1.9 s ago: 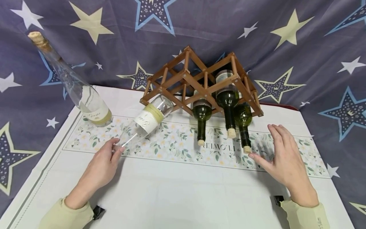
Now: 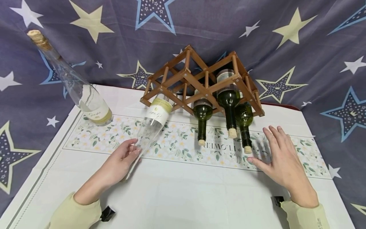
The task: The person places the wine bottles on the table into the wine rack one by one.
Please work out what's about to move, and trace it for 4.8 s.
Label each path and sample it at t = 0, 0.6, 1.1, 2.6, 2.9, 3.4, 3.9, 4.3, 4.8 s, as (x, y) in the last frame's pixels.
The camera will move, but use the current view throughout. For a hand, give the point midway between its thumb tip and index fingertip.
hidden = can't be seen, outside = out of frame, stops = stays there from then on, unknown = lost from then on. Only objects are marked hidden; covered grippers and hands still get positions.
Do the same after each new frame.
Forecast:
clear glass wine bottle with white and gold label: (152, 124) (155, 121) (158, 117) (162, 109) (162, 108) (163, 106) stops
left hand: (135, 144) (140, 140) (143, 136) (150, 124) (151, 123) (152, 120) (152, 119) stops

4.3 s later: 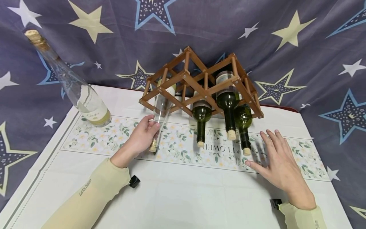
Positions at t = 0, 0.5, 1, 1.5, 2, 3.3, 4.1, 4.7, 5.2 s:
left hand: (152, 119) (152, 118) (149, 118) (143, 116) (135, 113) (95, 106) (76, 100) (79, 97) (81, 96)

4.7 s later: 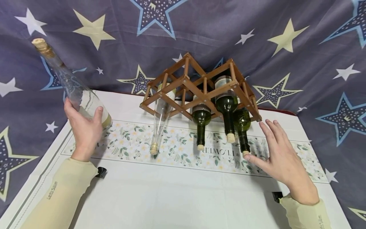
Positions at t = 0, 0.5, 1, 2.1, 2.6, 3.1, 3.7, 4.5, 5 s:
clear glass wine bottle with torn white and gold label: (80, 94) (80, 94) (78, 93) (78, 90) (82, 91) (89, 94) (102, 96) (128, 104) (143, 108)
left hand: (81, 101) (83, 101) (84, 100) (90, 99) (95, 99) (103, 101) (116, 104) (136, 110) (149, 112)

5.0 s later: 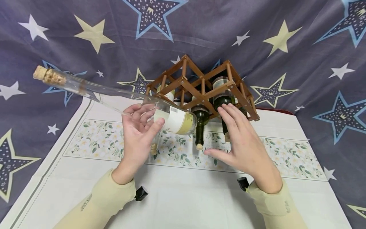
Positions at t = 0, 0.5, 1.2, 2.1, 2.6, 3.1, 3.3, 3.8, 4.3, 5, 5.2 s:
clear glass wine bottle with torn white and gold label: (141, 107) (150, 111) (156, 115) (159, 116) (167, 116) (174, 110) (178, 110) (179, 117) (183, 122) (182, 127) (182, 128)
left hand: (147, 112) (155, 115) (162, 121) (166, 120) (167, 119) (159, 117) (154, 116) (144, 111) (146, 112) (148, 119) (148, 120)
right hand: (208, 130) (197, 127) (188, 129) (191, 126) (197, 123) (205, 120) (208, 120) (210, 123) (212, 127) (213, 130) (212, 130)

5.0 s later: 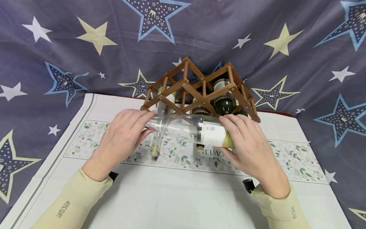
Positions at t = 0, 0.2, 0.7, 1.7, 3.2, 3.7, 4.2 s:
clear glass wine bottle with torn white and gold label: (184, 128) (184, 129) (181, 127) (167, 125) (155, 123) stops
left hand: (150, 120) (149, 121) (145, 124) (132, 129) (121, 142) (122, 143) (125, 144)
right hand: (214, 132) (214, 132) (212, 129) (235, 127) (260, 141) stops

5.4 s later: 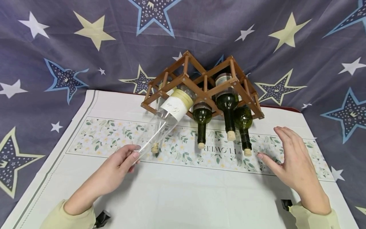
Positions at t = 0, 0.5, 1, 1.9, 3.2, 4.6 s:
clear glass wine bottle with torn white and gold label: (163, 122) (167, 123) (170, 124) (174, 123) (178, 121) (181, 108)
left hand: (137, 149) (141, 153) (148, 155) (157, 157) (166, 159) (171, 138)

